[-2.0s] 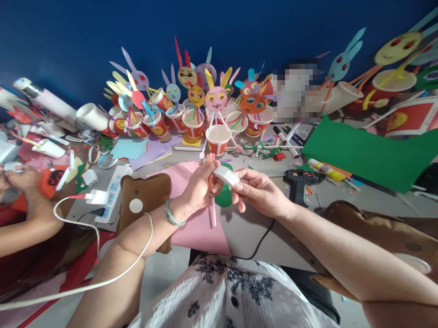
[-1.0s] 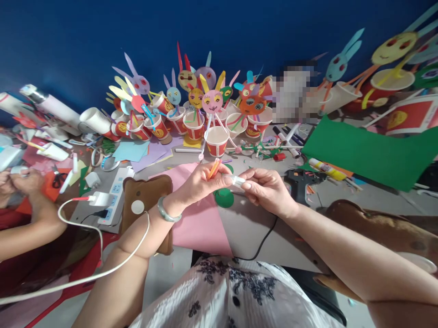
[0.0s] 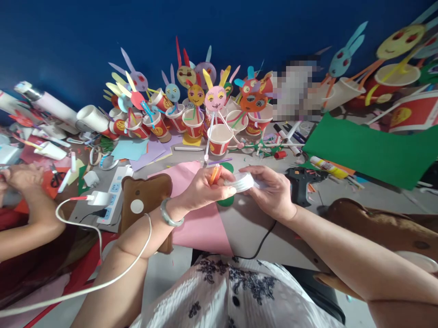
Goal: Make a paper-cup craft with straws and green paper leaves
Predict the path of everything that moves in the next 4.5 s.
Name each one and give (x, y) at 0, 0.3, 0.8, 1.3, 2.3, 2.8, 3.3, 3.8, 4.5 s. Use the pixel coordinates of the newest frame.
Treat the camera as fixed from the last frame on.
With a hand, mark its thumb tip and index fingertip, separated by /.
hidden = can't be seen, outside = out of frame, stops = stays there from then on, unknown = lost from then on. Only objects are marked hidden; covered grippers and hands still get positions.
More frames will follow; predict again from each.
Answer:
left hand: (233, 190)/(233, 184) (231, 189)/(231, 184) (228, 185)/(230, 184) (236, 188)/(223, 193) (229, 187)/(230, 187) (239, 188)/(233, 185) (232, 187)/(233, 181) (231, 189)/(226, 184) (244, 184)/(232, 187)

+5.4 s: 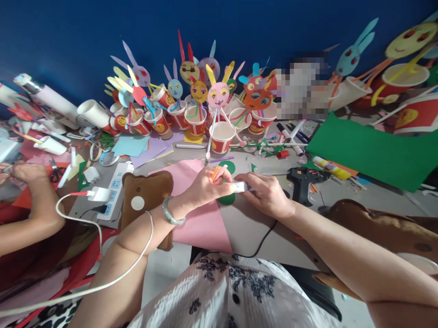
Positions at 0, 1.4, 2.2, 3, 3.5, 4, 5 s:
right hand: (239, 185)/(233, 181) (238, 189)/(236, 186) (236, 191)/(238, 190) (237, 190)/(235, 181) (237, 192)/(234, 182) (239, 193)/(233, 184) (240, 193)/(237, 186)

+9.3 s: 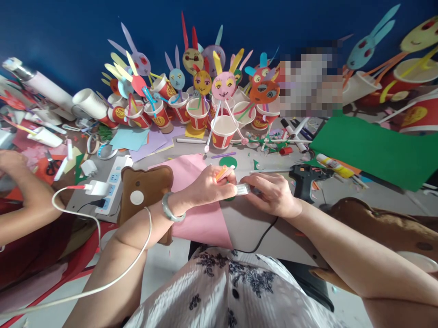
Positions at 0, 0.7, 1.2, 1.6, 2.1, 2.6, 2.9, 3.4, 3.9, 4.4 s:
white double-sided tape roll: (242, 189) (246, 186) (246, 183) (246, 182) (244, 179) stops
left hand: (233, 189)/(229, 190) (236, 186)/(232, 187) (240, 190)/(238, 184) (240, 191)/(237, 188) (241, 188)/(239, 186) (242, 182)/(238, 184) (243, 180)/(236, 182) (240, 183)/(237, 184) (240, 181)/(238, 184) (247, 178)/(237, 183)

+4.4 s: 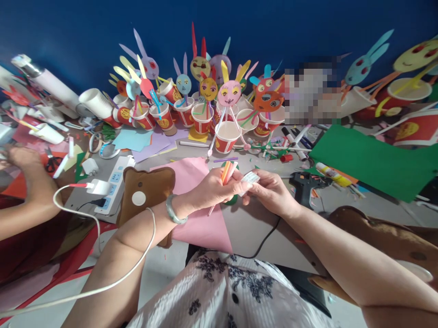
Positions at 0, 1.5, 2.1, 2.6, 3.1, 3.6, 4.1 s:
white double-sided tape roll: (249, 181) (251, 183) (241, 170) (243, 171) (243, 175) (247, 179) (246, 185)
left hand: (251, 183)/(240, 187) (247, 192)/(246, 186) (247, 181)/(238, 180) (251, 182)/(237, 181) (249, 180)/(230, 176) (248, 183)/(244, 171) (243, 181)/(238, 186)
right hand: (248, 186)/(244, 187) (250, 184)/(244, 188) (254, 177)/(252, 176) (254, 178)/(253, 183) (246, 187)/(249, 187) (253, 189)/(254, 185) (243, 189)/(244, 181)

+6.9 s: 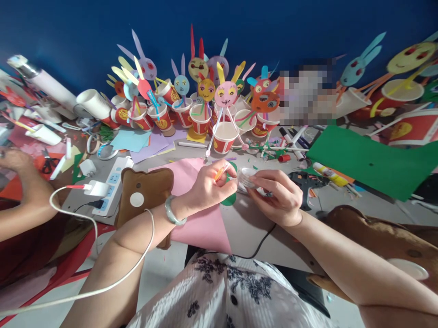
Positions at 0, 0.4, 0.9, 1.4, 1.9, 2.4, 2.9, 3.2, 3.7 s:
white double-sided tape roll: (248, 179) (252, 177) (248, 180) (250, 178) (245, 179) (253, 184) (252, 178) (248, 178) (257, 188)
bunch of orange and pink straws: (219, 176) (223, 178) (228, 180) (227, 179) (225, 177) (216, 181) (216, 182) (215, 183) (222, 183)
left hand: (236, 182)/(234, 179) (244, 176)/(237, 178) (237, 177)/(230, 181) (241, 179)/(234, 180) (234, 180)/(226, 184) (230, 183)/(229, 181) (225, 180)/(221, 178) (224, 181)/(219, 178) (249, 183)/(241, 184)
right hand: (248, 184)/(248, 182) (247, 184)/(244, 184) (245, 186)/(244, 184) (248, 183)/(245, 182) (244, 185)/(247, 183) (254, 185)/(261, 182) (245, 183)/(249, 183) (247, 180)/(246, 174) (242, 186)/(247, 182)

